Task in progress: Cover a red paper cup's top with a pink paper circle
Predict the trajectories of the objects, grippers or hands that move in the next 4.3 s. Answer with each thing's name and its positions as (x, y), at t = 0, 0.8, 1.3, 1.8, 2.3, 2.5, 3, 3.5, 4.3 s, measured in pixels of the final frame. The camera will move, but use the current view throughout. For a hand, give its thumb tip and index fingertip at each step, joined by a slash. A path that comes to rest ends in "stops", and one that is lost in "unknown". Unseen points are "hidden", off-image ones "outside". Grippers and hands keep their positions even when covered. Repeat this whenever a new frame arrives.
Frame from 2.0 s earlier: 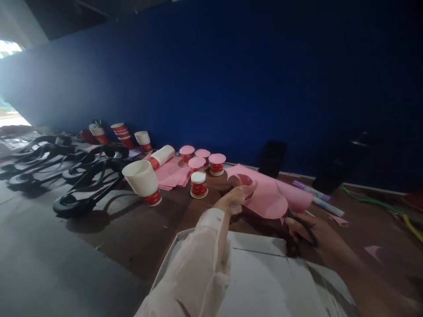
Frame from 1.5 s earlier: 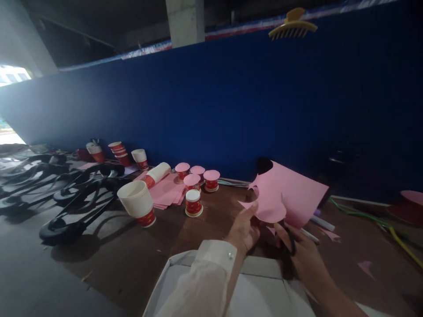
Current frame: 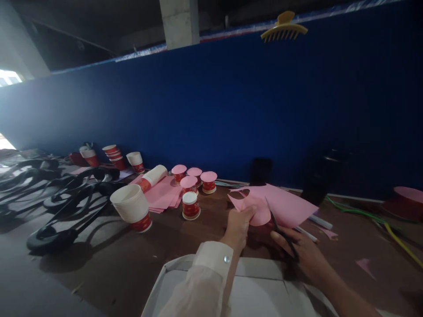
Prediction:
pink paper sheet with cutouts: (276, 204) (270, 206) (263, 207) (262, 210) (260, 210) (260, 209) (264, 210) (274, 212) (278, 211)
left hand: (260, 205)/(255, 206) (259, 204)/(254, 208) (257, 204)/(253, 207) (250, 204)/(248, 205) (252, 204)/(249, 205) (254, 204)/(249, 206) (257, 210)/(253, 206) (261, 213)/(256, 208) (264, 214)/(259, 209)
right hand: (269, 234)/(266, 235) (271, 234)/(270, 238) (270, 235)/(270, 241) (265, 241)/(265, 243) (267, 236)/(265, 241) (268, 235)/(264, 238) (268, 236)/(270, 244) (269, 232)/(269, 242) (269, 233)/(268, 239)

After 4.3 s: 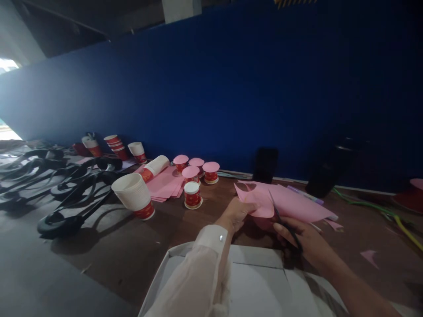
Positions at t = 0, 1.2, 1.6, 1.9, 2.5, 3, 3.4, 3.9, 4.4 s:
pink paper sheet with cutouts: (283, 202) (286, 200) (288, 200) (288, 200) (285, 205) (284, 209) (296, 200) (293, 200) (292, 200)
left hand: (268, 205)/(262, 200) (264, 205)/(260, 200) (262, 205)/(258, 200) (259, 205)/(256, 200) (257, 208)/(254, 202) (256, 207)/(252, 203) (258, 191)/(257, 193) (260, 195)/(257, 198) unknown
right hand: (271, 223)/(270, 229) (273, 223)/(281, 239) (274, 224)/(271, 229) (274, 224)/(270, 227) unknown

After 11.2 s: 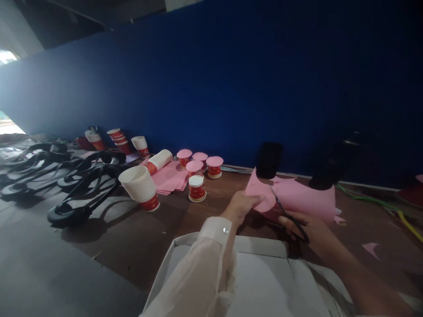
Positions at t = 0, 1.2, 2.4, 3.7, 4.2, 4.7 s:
pink paper sheet with cutouts: (299, 198) hidden (303, 200) (283, 207) stops
pink paper circle: hidden hidden (261, 195) (253, 189) stops

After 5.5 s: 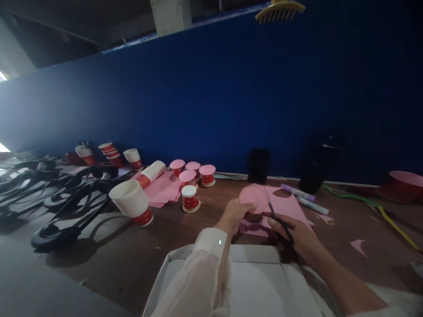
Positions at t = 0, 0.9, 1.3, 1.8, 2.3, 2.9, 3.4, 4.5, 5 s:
left hand: (260, 203)/(255, 205) (261, 205)/(257, 205) (260, 203)/(253, 206) (258, 203)/(251, 207) (257, 200)/(250, 204) (253, 195)/(247, 200) (258, 204)/(256, 206) (255, 199)/(249, 205) (258, 204)/(255, 206)

